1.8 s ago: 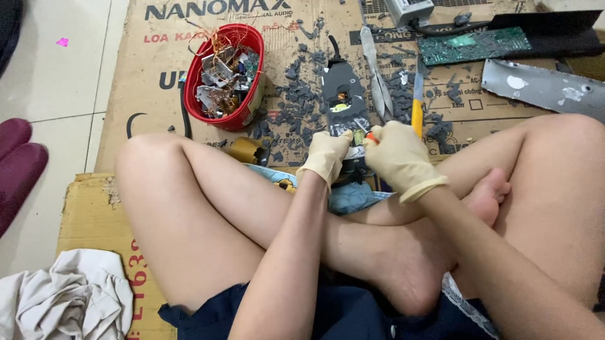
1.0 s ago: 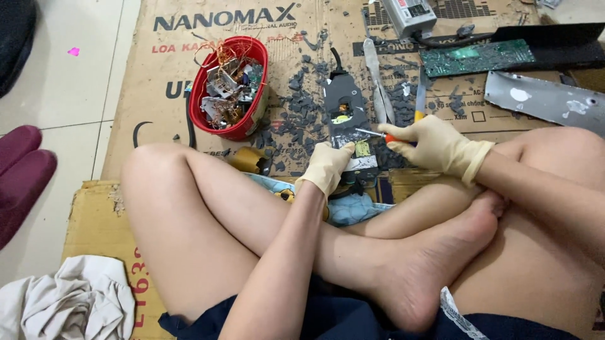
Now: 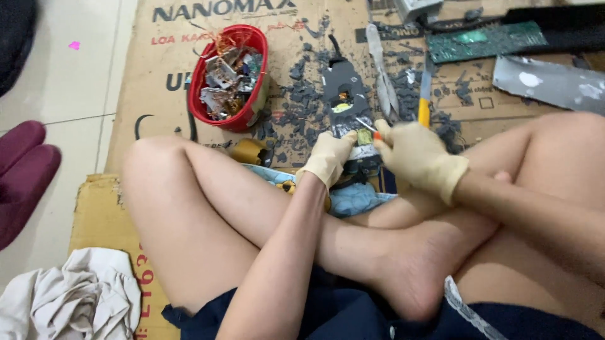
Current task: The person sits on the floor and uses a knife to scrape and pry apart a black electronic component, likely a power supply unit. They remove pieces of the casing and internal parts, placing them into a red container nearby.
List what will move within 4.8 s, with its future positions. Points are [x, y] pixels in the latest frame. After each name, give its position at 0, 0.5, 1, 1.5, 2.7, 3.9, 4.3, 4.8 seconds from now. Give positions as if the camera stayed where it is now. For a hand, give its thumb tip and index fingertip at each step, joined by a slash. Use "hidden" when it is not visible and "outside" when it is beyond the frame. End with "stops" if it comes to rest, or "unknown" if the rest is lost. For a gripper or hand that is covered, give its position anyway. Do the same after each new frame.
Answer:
orange and blue screwdriver: [379, 137] [387, 110] [375, 141] [371, 133] [366, 132] [356, 104] [373, 113] [374, 118]
left hand: [361, 134]/[339, 137] [363, 136]/[342, 139] [348, 132]/[338, 141] [354, 135]/[341, 142] [354, 131]/[338, 137] [348, 131]/[335, 140] [352, 129]/[327, 136] [350, 110]/[344, 103]
right hand: [377, 143]/[384, 133] [387, 102]/[387, 106] [368, 146]/[372, 133] [366, 137]/[372, 132] [374, 144]/[373, 117] [356, 120]/[360, 119] [372, 115]/[376, 105] [373, 121]/[374, 112]

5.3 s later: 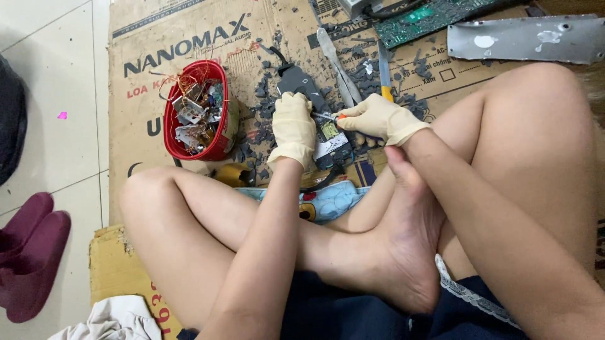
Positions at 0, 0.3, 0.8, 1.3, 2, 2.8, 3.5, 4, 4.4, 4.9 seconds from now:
orange and blue screwdriver: [342, 117] [340, 94] [355, 82] [353, 93] [350, 89] [338, 121] [342, 123] [376, 113] [375, 131] [384, 130]
left hand: [309, 104]/[304, 108] [286, 94]/[291, 102] [332, 93]/[343, 109] [326, 95]/[336, 107] [333, 103]/[334, 116] [353, 136]/[343, 135] [279, 111]/[279, 117] [314, 154]/[312, 166] [334, 152]/[317, 157] [341, 158]/[329, 165]
right hand: [344, 120]/[345, 114] [330, 98]/[340, 106] [342, 84]/[351, 103] [340, 91]/[350, 112] [334, 96]/[341, 109] [341, 125]/[349, 125] [332, 128]/[339, 135] [366, 113]/[372, 122] [358, 129]/[368, 134] [369, 129]/[370, 139]

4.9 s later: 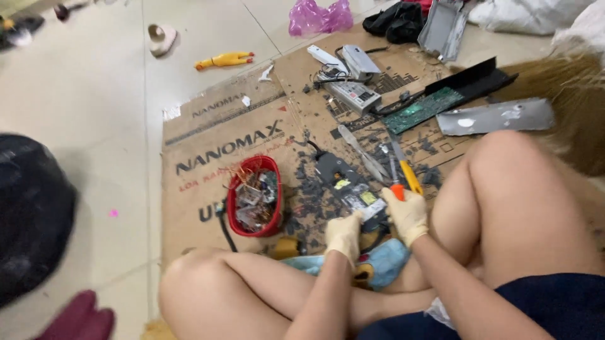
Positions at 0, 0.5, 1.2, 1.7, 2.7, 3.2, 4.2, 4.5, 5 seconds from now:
orange and blue screwdriver: [398, 192] [384, 197] [388, 220] [388, 220] [399, 203] [374, 209] [360, 216] [381, 205] [386, 150]
left hand: [369, 216]/[357, 225] [359, 204]/[343, 218] [358, 217]/[345, 217] [360, 213]/[342, 215] [364, 203]/[341, 215] [359, 205]/[341, 217] [349, 207]/[339, 212] stops
right hand: [386, 192]/[387, 200] [372, 195]/[374, 205] [374, 212]/[369, 206] [377, 214]/[375, 213] [387, 193]/[391, 199] [365, 207]/[365, 201] [350, 208]/[355, 216] [373, 192]/[370, 198] [368, 158]/[385, 153]

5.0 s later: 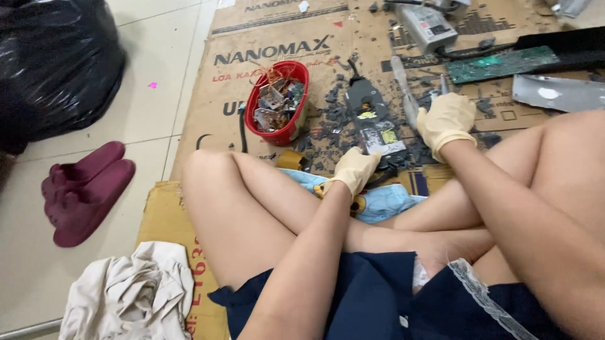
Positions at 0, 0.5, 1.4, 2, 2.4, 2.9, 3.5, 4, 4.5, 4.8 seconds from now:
orange and blue screwdriver: [445, 100] [459, 108] [493, 130] stops
silver metal pliers: [407, 93] [429, 83] [387, 139] [393, 154] [386, 167] [384, 153] [385, 149] [387, 145] [385, 139] [394, 137]
left hand: [383, 154]/[368, 157] [384, 157]/[368, 158] [381, 153]/[364, 153] [368, 148]/[352, 148] [369, 164]/[366, 173] [366, 164]/[362, 163] [377, 172]/[359, 162] [375, 167]/[363, 162] [375, 168]/[357, 154] [376, 169]/[354, 153]
right hand: [421, 109]/[442, 110] [435, 106]/[434, 108] [390, 164]/[398, 160] [387, 174]/[391, 154] [372, 178]/[382, 166] [374, 165]/[389, 155] [376, 158]/[387, 153] [381, 152]/[392, 150] [378, 146]/[391, 142] [386, 143]/[397, 143]

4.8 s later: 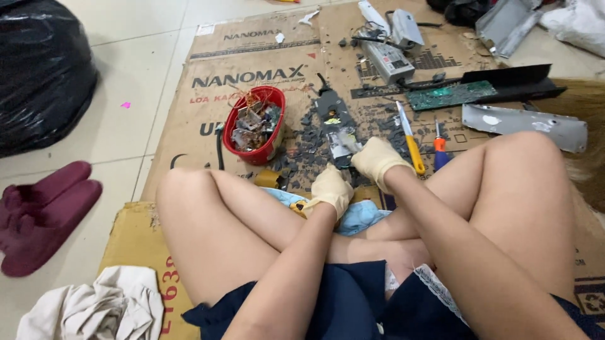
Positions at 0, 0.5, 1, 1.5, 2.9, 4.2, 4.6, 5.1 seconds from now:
silver metal pliers: [362, 153] [368, 158] [362, 158] [361, 154] [366, 155] [362, 161] [358, 151] [370, 140]
left hand: [347, 183]/[326, 169] [346, 181]/[326, 165] [348, 183]/[327, 167] [349, 181]/[330, 165] [350, 182]/[332, 169] [345, 183]/[333, 173] [346, 183]/[338, 179] [348, 185]/[337, 179]
right hand: [355, 158]/[364, 159] [364, 165]/[371, 166] [360, 164]/[360, 168] [360, 161]/[360, 164] [359, 155]/[369, 166] [368, 182]/[371, 154] [356, 173]/[367, 170] [366, 159]/[377, 165]

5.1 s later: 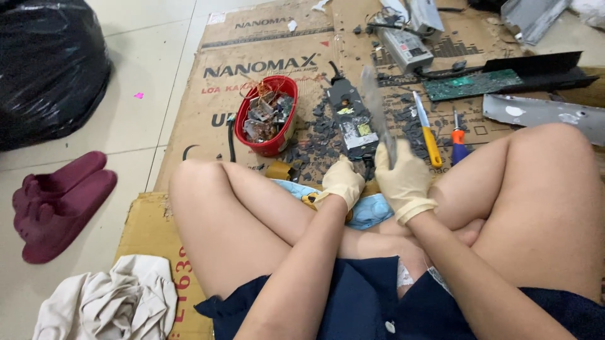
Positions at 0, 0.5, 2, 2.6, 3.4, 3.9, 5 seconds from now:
silver metal pliers: [382, 127] [378, 146] [372, 160] [376, 151] [365, 168] [379, 159] [369, 149]
left hand: [358, 174]/[347, 168] [358, 174]/[352, 172] [363, 172]/[352, 170] [360, 175]/[355, 174] [355, 168]/[350, 172] [344, 133]/[335, 126] [340, 139]/[338, 137]
right hand: [378, 148]/[389, 154] [371, 162]/[388, 166] [367, 173]/[377, 178] [371, 168]/[380, 175] [372, 168]/[372, 179] [391, 157]/[390, 153] [379, 150]/[378, 149]

